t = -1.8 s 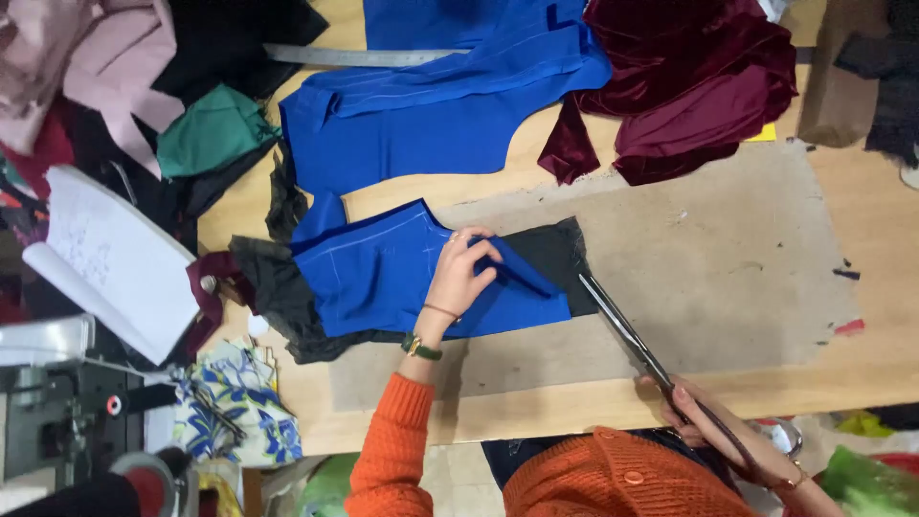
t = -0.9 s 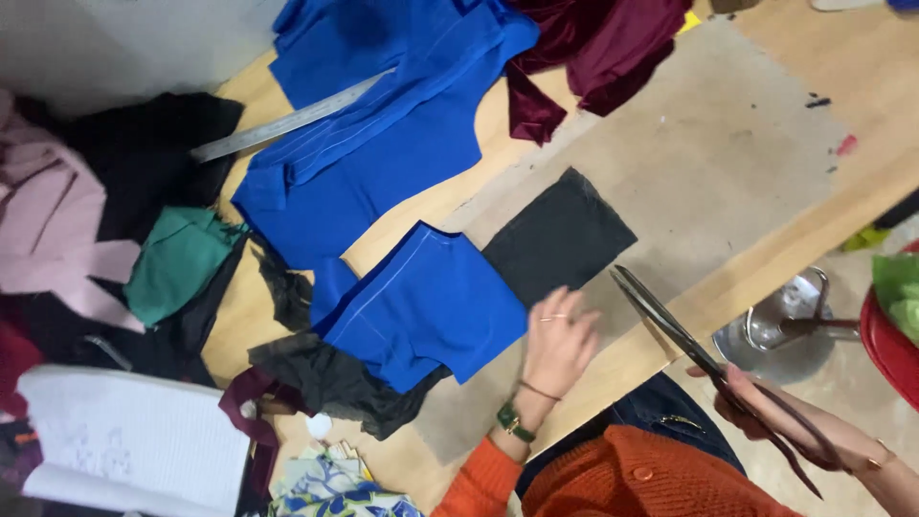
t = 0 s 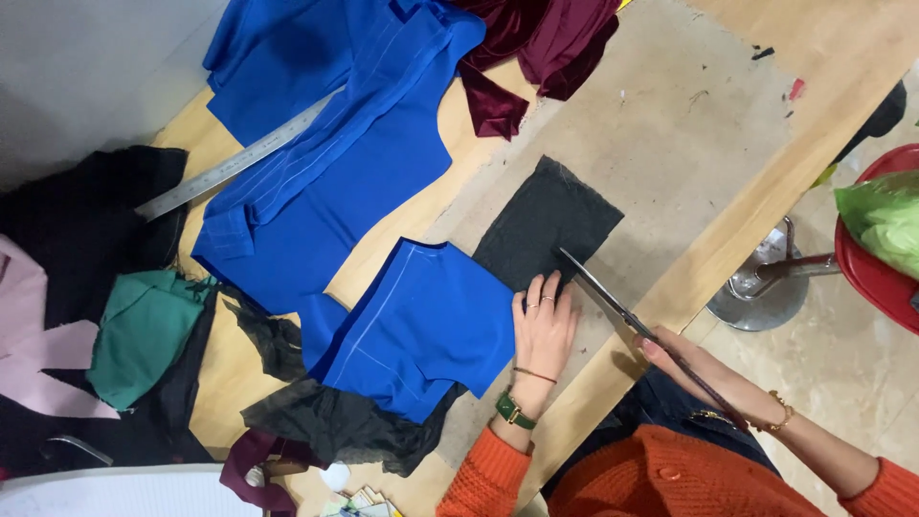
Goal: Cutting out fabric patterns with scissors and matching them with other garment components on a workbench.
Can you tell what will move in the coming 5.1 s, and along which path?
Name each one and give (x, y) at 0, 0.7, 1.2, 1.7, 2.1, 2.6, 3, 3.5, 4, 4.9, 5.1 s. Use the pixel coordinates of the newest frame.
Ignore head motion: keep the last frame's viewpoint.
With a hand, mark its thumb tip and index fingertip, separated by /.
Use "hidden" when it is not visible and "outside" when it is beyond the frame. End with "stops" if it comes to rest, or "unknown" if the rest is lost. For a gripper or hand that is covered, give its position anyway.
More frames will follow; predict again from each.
large tailor's scissors: (635, 323) (627, 332) (601, 323) (578, 310) (561, 304) (549, 289) (544, 277) (538, 268) (543, 262) (713, 222) (709, 212)
left hand: (572, 304)/(569, 286) (572, 306)/(565, 279) (563, 298)/(554, 271) (561, 292)/(552, 271) (532, 286)/(535, 269) (516, 281)/(529, 271) (497, 279)/(509, 270) (480, 281)/(486, 275) (480, 278)/(483, 271) (607, 246)/(594, 224) (587, 227)/(575, 212)
right hand: (642, 347)/(646, 363) (633, 345)/(627, 372) (603, 331)/(606, 366) (584, 324)/(560, 348) (560, 314)/(545, 341) (547, 296)/(539, 325) (539, 278)/(526, 308) (536, 270)/(519, 297) (544, 265)/(522, 293) (721, 227)/(683, 257) (705, 219)/(683, 257)

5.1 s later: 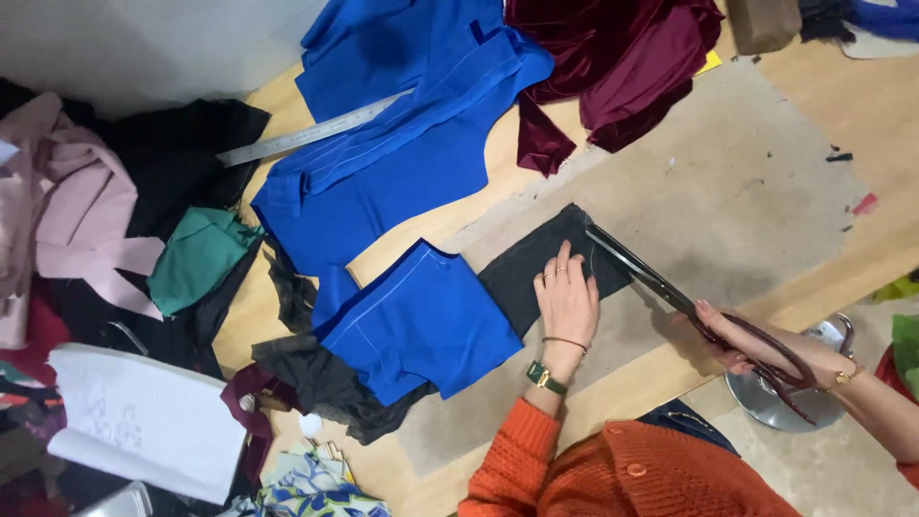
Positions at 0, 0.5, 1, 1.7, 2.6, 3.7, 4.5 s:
large tailor's scissors: (689, 307) (673, 276) (671, 285) (734, 223) (719, 225) stops
small blue bodice piece with chalk lines: (416, 320) (416, 320) (416, 320) (416, 320) (417, 319) (388, 312) (388, 312)
left hand: (590, 279)/(582, 262) (589, 279)/(581, 264) (594, 274)/(584, 258) (545, 316)/(515, 297) (503, 370)/(495, 344) (518, 285)/(499, 255) (594, 329)/(566, 278)
right hand: (693, 311)/(667, 337) (679, 274)/(652, 304) (671, 300)/(690, 317) (726, 261)/(753, 222) (616, 321)/(603, 289) (580, 348)/(567, 320) (588, 234)/(588, 230)

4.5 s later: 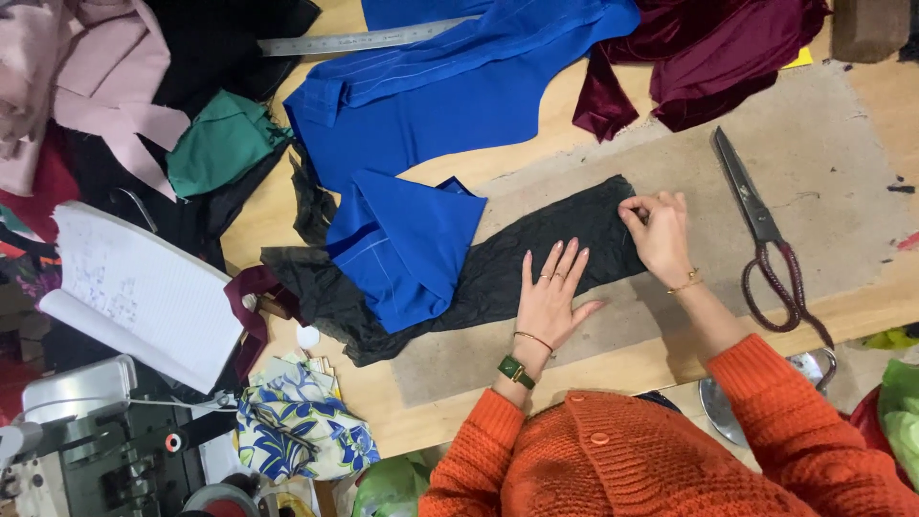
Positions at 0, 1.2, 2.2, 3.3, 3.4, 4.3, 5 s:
curved black fabric cutout: (629, 230) (622, 262) (561, 255) (557, 256) (558, 256) (566, 249) hidden
left hand: (605, 305)/(589, 250) (607, 301)/(583, 244) (550, 288)/(537, 279) (555, 298)/(538, 288) (556, 299)/(538, 289) (571, 281)/(570, 245) (575, 282)/(573, 243)
right hand: (620, 212)/(621, 208) (654, 245)/(654, 242) (567, 229)/(570, 212) (561, 229)/(557, 214) (561, 230)/(557, 215) (569, 226)/(561, 209) (606, 292)/(597, 279)

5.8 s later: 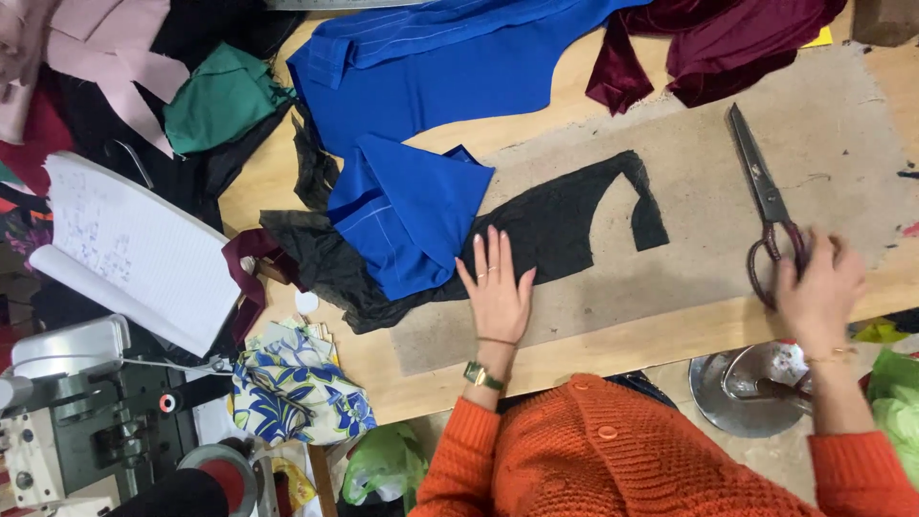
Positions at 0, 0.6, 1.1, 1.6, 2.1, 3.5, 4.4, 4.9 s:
large tailor's scissors: (771, 207) (775, 225) (666, 325) (642, 315) (626, 303) (636, 370) (613, 370) (610, 372)
left hand: (535, 269)/(505, 233) (538, 313)/(509, 273) (531, 298)/(549, 274) (559, 304)/(543, 256) (557, 301)/(542, 255) (569, 296)/(568, 285) (549, 273)/(553, 263) (560, 287)/(566, 251)
right hand: (781, 257)/(804, 227) (770, 277)/(795, 243) (724, 354)/(668, 364) (673, 344)/(648, 332) (632, 322)/(621, 305) (668, 391)/(637, 394) (641, 432)/(608, 404) (648, 405)/(603, 416)

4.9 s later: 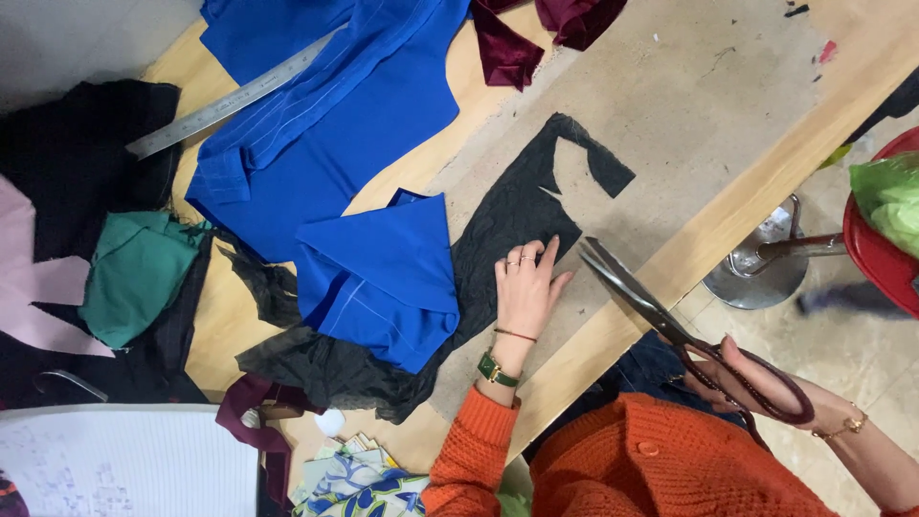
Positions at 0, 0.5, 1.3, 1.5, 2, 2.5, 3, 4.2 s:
large tailor's scissors: (672, 330) (658, 320) (658, 323) (658, 324) (654, 320) (657, 321) (652, 317) (636, 327)
left hand: (568, 274)/(555, 237) (564, 271)/(560, 249) (573, 282)/(571, 263) (569, 281)/(570, 264) (569, 280)/(569, 266) (569, 281)/(568, 269) (557, 270)/(556, 254) (554, 263)/(556, 256)
right hand: (718, 340)/(681, 372) (728, 347)/(671, 341) (690, 342)/(659, 323) (679, 342)/(664, 367) (677, 336)/(672, 363) (674, 339)/(638, 319) (671, 338)/(636, 326) (649, 343)/(626, 355)

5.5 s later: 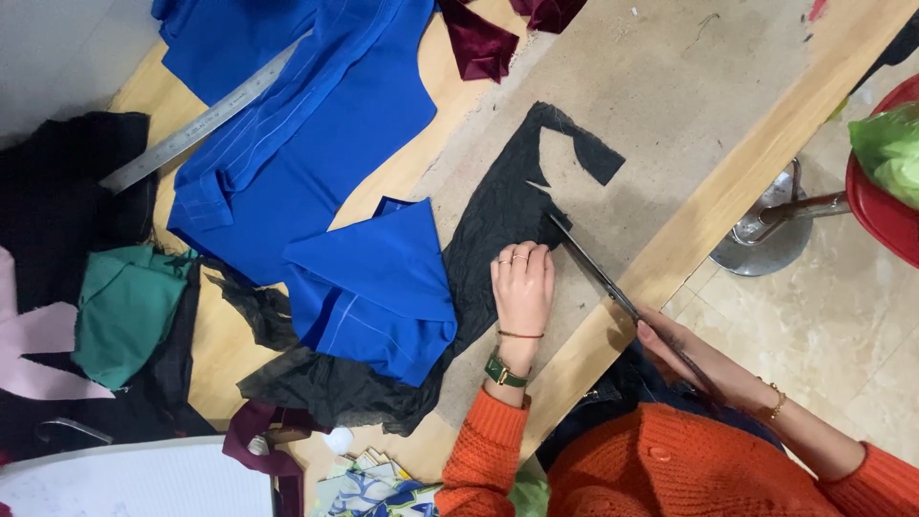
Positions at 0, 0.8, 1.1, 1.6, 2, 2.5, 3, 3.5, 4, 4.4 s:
large tailor's scissors: (629, 309) (606, 306) (599, 307) (586, 307) (579, 306) (571, 302) (571, 297) (570, 293) (675, 253) (678, 281)
narrow black fabric scrap: hidden hidden hidden (564, 212) (564, 212) (564, 212) (564, 212) (564, 212) (595, 208) (593, 209)
left hand: (545, 253)/(545, 247) (533, 253)/(535, 251) (531, 252)/(532, 250) (527, 250)/(527, 248) (522, 249)/(525, 246) (523, 248)/(526, 243) (528, 244)/(531, 240) (528, 243)/(531, 240) (546, 243)/(546, 244) (541, 246)/(544, 243)
right hand: (638, 330)/(611, 304) (618, 318)/(597, 309) (605, 319)/(581, 322) (582, 316)/(568, 317) (581, 322)/(555, 326) (571, 317)/(548, 319) (570, 313)/(547, 311) (569, 309)/(546, 309) (672, 265)/(641, 268) (714, 322)/(689, 288)

